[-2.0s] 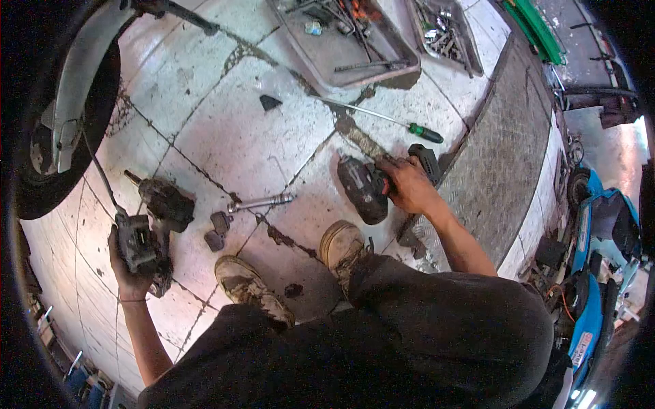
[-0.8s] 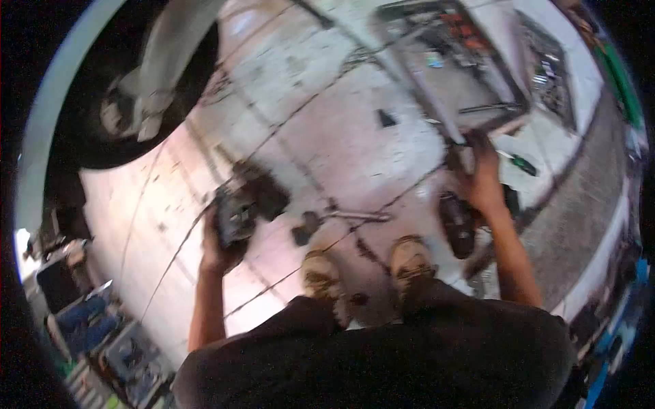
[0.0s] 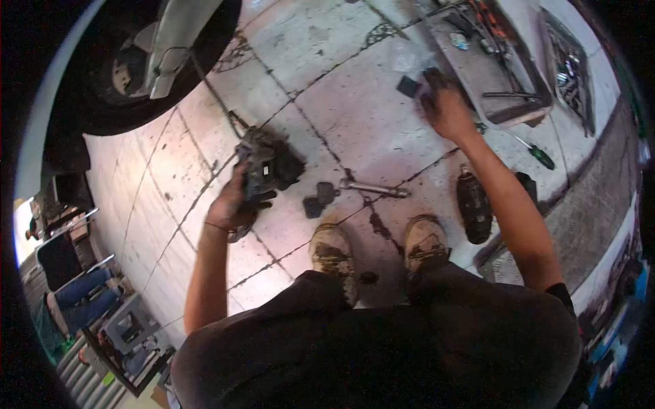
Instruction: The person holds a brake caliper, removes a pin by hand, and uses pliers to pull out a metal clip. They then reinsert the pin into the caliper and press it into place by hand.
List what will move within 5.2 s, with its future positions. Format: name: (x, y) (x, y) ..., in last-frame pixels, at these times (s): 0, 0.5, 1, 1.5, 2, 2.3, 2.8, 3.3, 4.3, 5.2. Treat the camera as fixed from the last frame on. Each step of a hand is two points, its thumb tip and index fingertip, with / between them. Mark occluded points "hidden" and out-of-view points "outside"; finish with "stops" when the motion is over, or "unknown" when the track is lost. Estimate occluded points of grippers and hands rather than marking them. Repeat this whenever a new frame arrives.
grey brake caliper: (260, 169) (245, 171) (239, 177) (266, 171) (285, 156) (294, 151) stops
left hand: (240, 159)/(265, 166) (221, 159)/(241, 152) (222, 163)/(243, 156) (239, 154)/(277, 144) (255, 158)/(297, 127) (264, 146)/(299, 122) (243, 147)/(314, 125) (254, 149)/(303, 121) (265, 146)/(299, 125) (275, 148)/(296, 132)
right hand: (426, 94)/(427, 71) (424, 138)/(422, 113) (442, 122)/(439, 110) (433, 152)/(431, 144) (427, 152)/(425, 139) (350, 126)/(349, 121) (310, 145)/(303, 131) (317, 138)/(313, 128) (307, 140)/(314, 132) (308, 147)/(305, 134)

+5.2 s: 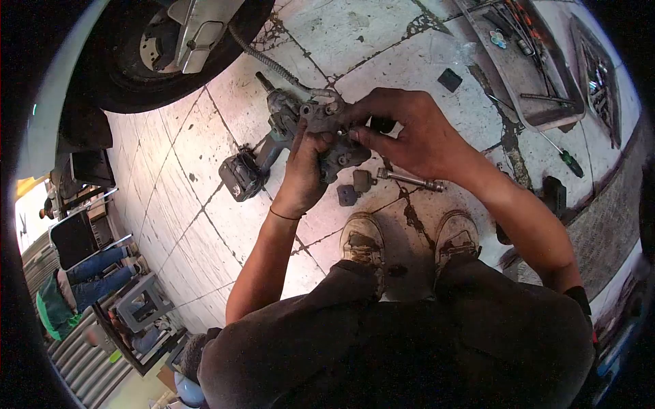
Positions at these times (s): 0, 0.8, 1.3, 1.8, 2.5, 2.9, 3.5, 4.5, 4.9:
grey brake caliper: (336, 135) (324, 138) (326, 136) (298, 149) (287, 168) (295, 166) (280, 169) (282, 170) (290, 161)
orange-handled pliers: (525, 25) (525, 25) (525, 25) (525, 25) (525, 25) (525, 25) (525, 25) (536, 32) (540, 71)
large metal tool tray: (523, 63) (523, 63) (523, 63) (523, 63) (523, 63) (555, 60) (541, 65) (533, 90) (533, 90)
black cordless impact wrench: (512, 210) (512, 210) (512, 210) (516, 214) (513, 235) stops
left hand: (321, 129)/(342, 115) (324, 131)/(316, 119) (329, 138)/(325, 130) (292, 153)/(282, 132) (285, 142)/(296, 133) (298, 152)/(311, 147) (280, 163)/(268, 143) (272, 167)/(262, 143) (272, 154)/(264, 136)
right hand: (362, 130)/(357, 117) (355, 140)/(349, 127) (380, 142)/(370, 124) (500, 214)/(525, 191) (554, 187)/(559, 173) (576, 115)/(597, 111) (557, 131)/(587, 120) (533, 42)/(539, 45) (562, 42)/(572, 52)

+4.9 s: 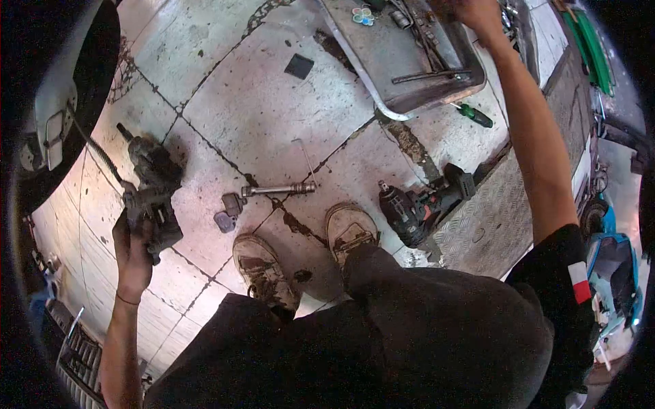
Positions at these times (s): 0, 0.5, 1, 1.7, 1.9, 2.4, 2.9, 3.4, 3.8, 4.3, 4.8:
grey brake caliper: (154, 217) (158, 202) (166, 186) (164, 198) (157, 206) (161, 201) (151, 204) (157, 193) (155, 195) (155, 195) (152, 199)
orange-handled pliers: (413, 19) (387, 154) (313, 193) (423, 27) (229, 159) (167, 173) (80, 258) (58, 294) (63, 292) (65, 291) (77, 297)
left hand: (134, 220)/(127, 200) (150, 206)/(153, 202) (158, 183)/(171, 179) (143, 198)/(162, 192) (146, 209)/(163, 195) (157, 207)/(167, 200) (153, 211)/(157, 190) (157, 207)/(152, 179) (158, 208)/(152, 184) stops
right hand: outside (403, 129)/(386, 132) (374, 139)/(346, 128) outside (151, 39)/(176, 26) (62, 84)/(70, 135) (86, 209)/(72, 148) (101, 223)/(73, 162) (119, 220)/(86, 177) (89, 250)/(76, 147) (146, 227)/(117, 198)

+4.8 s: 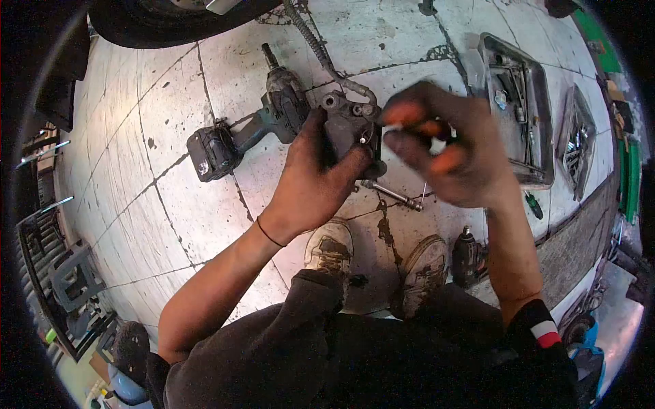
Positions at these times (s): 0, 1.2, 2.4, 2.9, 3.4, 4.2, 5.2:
grey brake caliper: (350, 130) (346, 129) (340, 129) (337, 137) (338, 136) (338, 133) (342, 141)
orange-handled pliers: (425, 135) (384, 162) (399, 130) (371, 153) (394, 140) (376, 165) (444, 139)
left hand: (363, 142)/(342, 119) (341, 138)/(344, 119) (336, 140)/(347, 126) (326, 130)/(334, 132) (335, 135)/(352, 130) (331, 134)/(346, 125) (336, 120)/(344, 116)
right hand: (401, 150)/(396, 103) (394, 168)/(376, 128) (374, 144)/(386, 137) (365, 167)/(363, 130) (366, 148)/(371, 128) (375, 158)/(366, 135) (432, 103)/(429, 119)

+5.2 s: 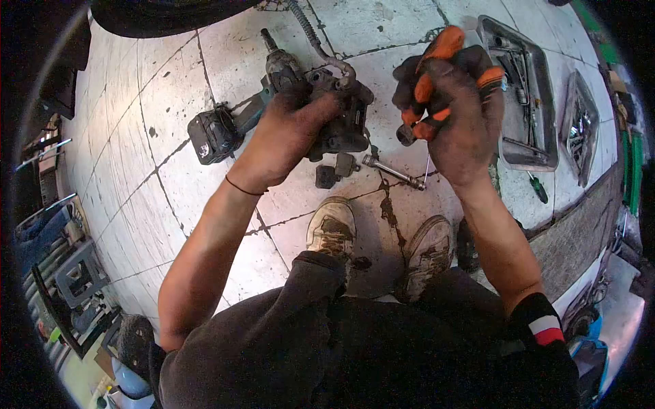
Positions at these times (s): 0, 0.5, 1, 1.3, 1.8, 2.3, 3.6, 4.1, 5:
grey brake caliper: (340, 110) (343, 111) (352, 104) (356, 102) (363, 99) (358, 95) (343, 98) (347, 100) (337, 97)
orange-handled pliers: (440, 97) (438, 83) (446, 102) (452, 109) (458, 117) (464, 107) (402, 113) (425, 104) (419, 158)
left hand: (333, 88)/(342, 88) (322, 75)/(351, 86) (340, 81)/(381, 97) (335, 65)/(378, 89) (346, 81)/(374, 93) (353, 81)/(376, 87) (355, 106)/(343, 99) (356, 108)/(340, 95) (361, 120)/(333, 91)
right hand: (425, 62)/(424, 79) (484, 70)/(445, 24) (446, 106)/(494, 66) (413, 119)/(484, 73) (409, 121)/(465, 83) (439, 118)/(479, 62) (392, 139)/(405, 87) (400, 124)/(411, 70) (396, 154)/(371, 124)

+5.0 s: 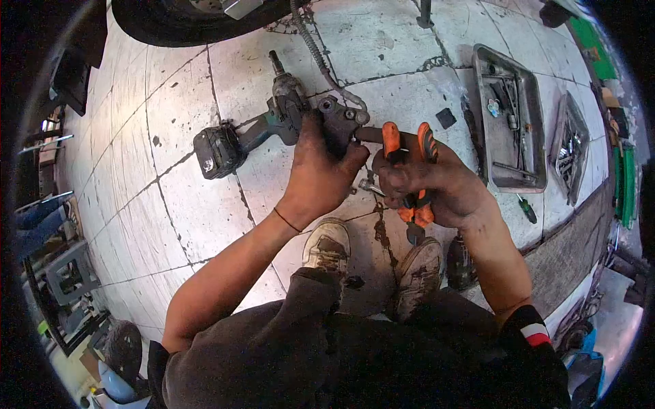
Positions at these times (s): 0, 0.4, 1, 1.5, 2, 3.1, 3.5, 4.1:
orange-handled pliers: (412, 184) (405, 180) (400, 180) (401, 179) (396, 182) (449, 94) (428, 85) (417, 84)
left hand: (361, 147)/(337, 119) (355, 149)/(330, 117) (353, 147)/(337, 117) (350, 148)/(332, 116) (346, 149)/(331, 116) (338, 132)/(331, 110) (340, 131)/(329, 106) (339, 138)/(325, 114)
right hand: (393, 180)/(371, 152) (387, 166)/(372, 146) (393, 151)/(364, 146) (387, 155)/(358, 145) (381, 151)/(366, 148) (510, 99)/(483, 42) (456, 88)/(459, 45) (407, 89)/(410, 56)

